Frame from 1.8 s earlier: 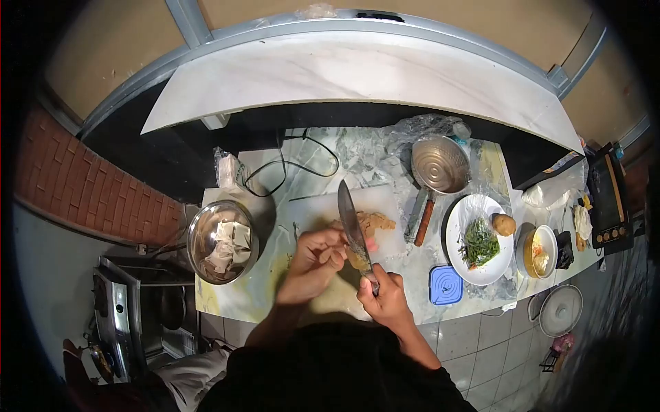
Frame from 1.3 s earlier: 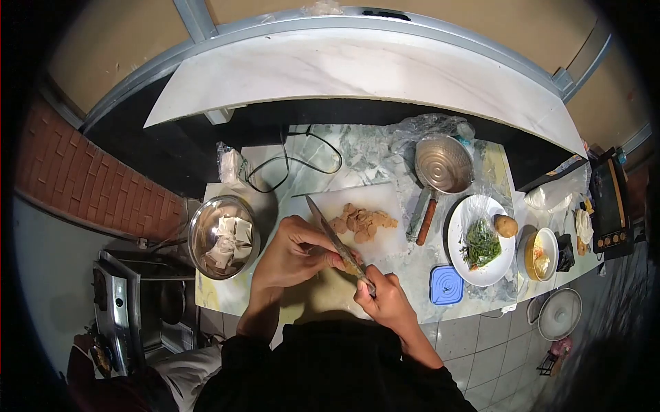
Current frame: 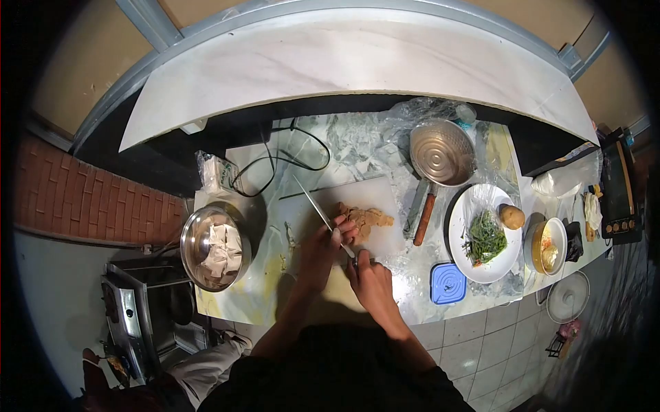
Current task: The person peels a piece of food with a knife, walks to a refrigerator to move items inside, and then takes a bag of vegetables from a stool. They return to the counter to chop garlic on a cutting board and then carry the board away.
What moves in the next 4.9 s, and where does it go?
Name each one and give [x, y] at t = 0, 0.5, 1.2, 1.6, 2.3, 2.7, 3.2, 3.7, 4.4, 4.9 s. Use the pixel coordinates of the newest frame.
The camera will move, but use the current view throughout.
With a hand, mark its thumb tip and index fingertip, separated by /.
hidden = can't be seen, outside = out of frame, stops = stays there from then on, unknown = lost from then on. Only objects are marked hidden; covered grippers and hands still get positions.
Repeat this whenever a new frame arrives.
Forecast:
large kitchen knife: [331, 227] [343, 225] [337, 226] [332, 241] [306, 274] [312, 269] [292, 259] [309, 246] [314, 252] [310, 241]
small brown piece of food: [341, 229] [336, 236] [326, 248] [320, 271] [300, 305] [289, 301] [289, 283] [286, 280] [288, 275] [299, 270]
left hand: [339, 230]/[344, 219] [323, 225]/[324, 217] [316, 249]/[324, 240] [317, 274]/[323, 264] [299, 305]/[297, 299] [290, 314]/[298, 292] [283, 279]/[284, 275] [284, 285]/[292, 254] [286, 288]/[288, 272] [292, 265]/[291, 258]
right hand: [352, 263]/[362, 263] [350, 248]/[353, 239] [343, 273]/[348, 278] [338, 292]/[348, 295] [318, 321]/[331, 323] [306, 322]/[320, 321] [306, 303]/[320, 308] [308, 297]/[317, 295] [311, 299]/[319, 297] [314, 292]/[326, 292]

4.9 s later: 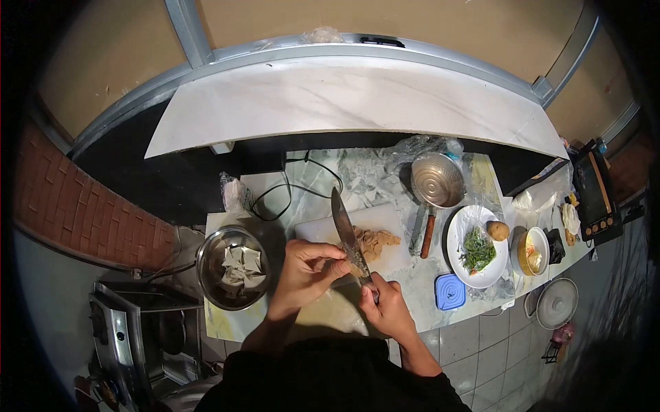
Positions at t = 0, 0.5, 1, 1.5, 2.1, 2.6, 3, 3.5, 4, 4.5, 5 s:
large kitchen knife: [353, 247] [369, 240] [357, 239] [362, 231] [352, 245] [360, 235] [353, 243] [360, 255] stops
small brown piece of food: [354, 267] [364, 264] [358, 261] [360, 253] [354, 262] [356, 252] [354, 257] [357, 254] [357, 253] stops
left hand: [348, 263]/[346, 258] [348, 266]/[354, 255] [352, 253]/[351, 254] [348, 251]/[357, 244] [349, 261]/[347, 262] [344, 247]/[352, 243] [348, 251]/[350, 253] [355, 256]/[356, 258] [354, 255]/[358, 252] [350, 250]/[354, 245] [349, 249]/[354, 246]
right hand: [359, 291]/[366, 291] [363, 287]/[366, 288] [358, 285]/[364, 284] [359, 279]/[362, 282] [359, 286]/[368, 298] [357, 274]/[361, 291] [358, 280]/[366, 297] [363, 281]/[370, 298] [362, 277]/[366, 294] [357, 271]/[357, 289] [363, 268]/[365, 284]

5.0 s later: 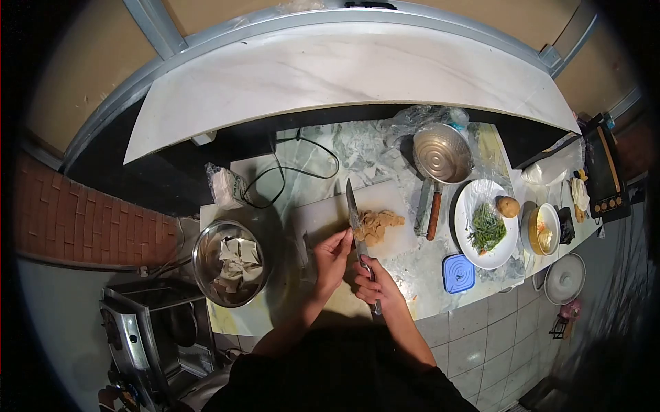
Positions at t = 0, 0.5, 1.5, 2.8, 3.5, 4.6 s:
large kitchen knife: [361, 245] [362, 244] [371, 233] [407, 233] [419, 214] [429, 238]
left hand: [348, 235]/[354, 231] [352, 238]/[352, 227] [361, 228]/[358, 209] [324, 226]/[319, 223] [348, 247]/[344, 252] [512, 274]/[504, 288]
right hand: [365, 255]/[367, 274] [368, 250]/[372, 269] [369, 250]/[373, 264] [402, 257]/[411, 257] [425, 239]/[435, 236] [500, 331]/[497, 332]

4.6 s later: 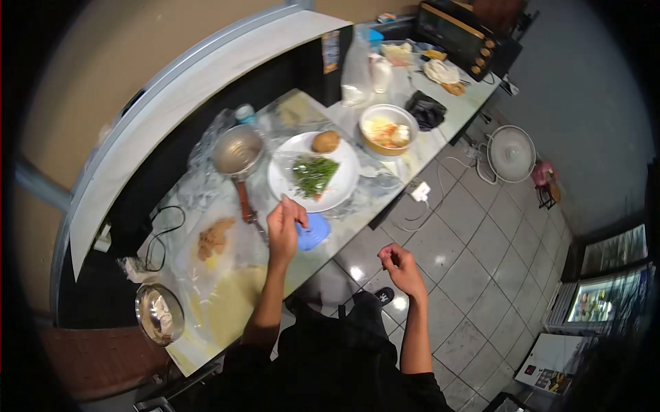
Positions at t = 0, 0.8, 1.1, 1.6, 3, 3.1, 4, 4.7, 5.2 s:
black-framed glass refrigerator door: [613, 250] [613, 250] [613, 250] [613, 250] [613, 250] [613, 250] [613, 250] [637, 235] [640, 221]
left hand: [286, 199]/[299, 215] [520, 198]/[513, 205] [567, 216]/[565, 216] [590, 235]/[587, 240] [619, 226]/[618, 226] [620, 223]/[620, 223] [624, 227]/[622, 228] [627, 229]/[625, 233] [626, 221]/[625, 223]
right hand: [380, 254]/[382, 257] [533, 224]/[530, 222] [573, 236]/[570, 234] [591, 249]/[589, 246] [620, 233]/[619, 230] [622, 231]/[620, 228] [620, 235]/[619, 233] [615, 224]/[614, 223] [621, 220]/[622, 224]

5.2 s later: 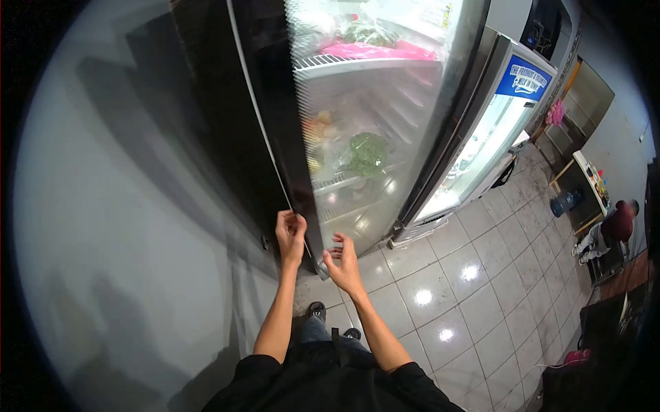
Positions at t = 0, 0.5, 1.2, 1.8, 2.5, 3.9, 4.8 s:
black-framed glass refrigerator door: [369, 129] [477, 164] [530, 172] [527, 170] [499, 144] stops
left hand: [303, 216]/[297, 215] [363, 262]/[360, 264] [401, 271]/[400, 281] [386, 246]/[389, 249] [374, 230]/[369, 234] [390, 215]/[381, 209] [378, 210]/[381, 215]
right hand: [327, 252]/[333, 237] [395, 291]/[423, 277] [483, 281]/[507, 284] [483, 280]/[494, 282] [395, 240]/[391, 240] [385, 212]/[374, 209] [385, 154]/[386, 153]

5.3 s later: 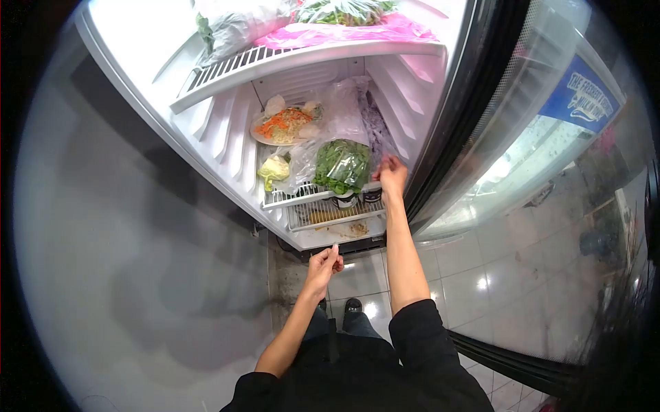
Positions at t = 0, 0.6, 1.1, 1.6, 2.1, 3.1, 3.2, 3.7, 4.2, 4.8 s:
clear bag of green lettuce: [343, 153] [343, 153] [343, 153] [343, 153] [343, 153] [346, 143] [349, 148] [341, 134] [342, 137] [343, 140]
left hand: [334, 246]/[338, 261] [343, 232]/[344, 237] [385, 172]/[387, 160] [362, 147]/[371, 134] [366, 146]/[379, 132] [364, 131]/[383, 116] [365, 128]/[383, 114] [380, 154]/[385, 141] [352, 170]/[358, 141] [342, 161]/[342, 132]
right hand: [383, 159]/[382, 154] [375, 171]/[377, 158] [397, 156]/[399, 150] [400, 142]/[399, 135] [403, 146]/[403, 141] [403, 139]/[406, 136] [397, 140]/[402, 136] [388, 168]/[396, 150] [392, 170]/[390, 170] [402, 182]/[393, 186]

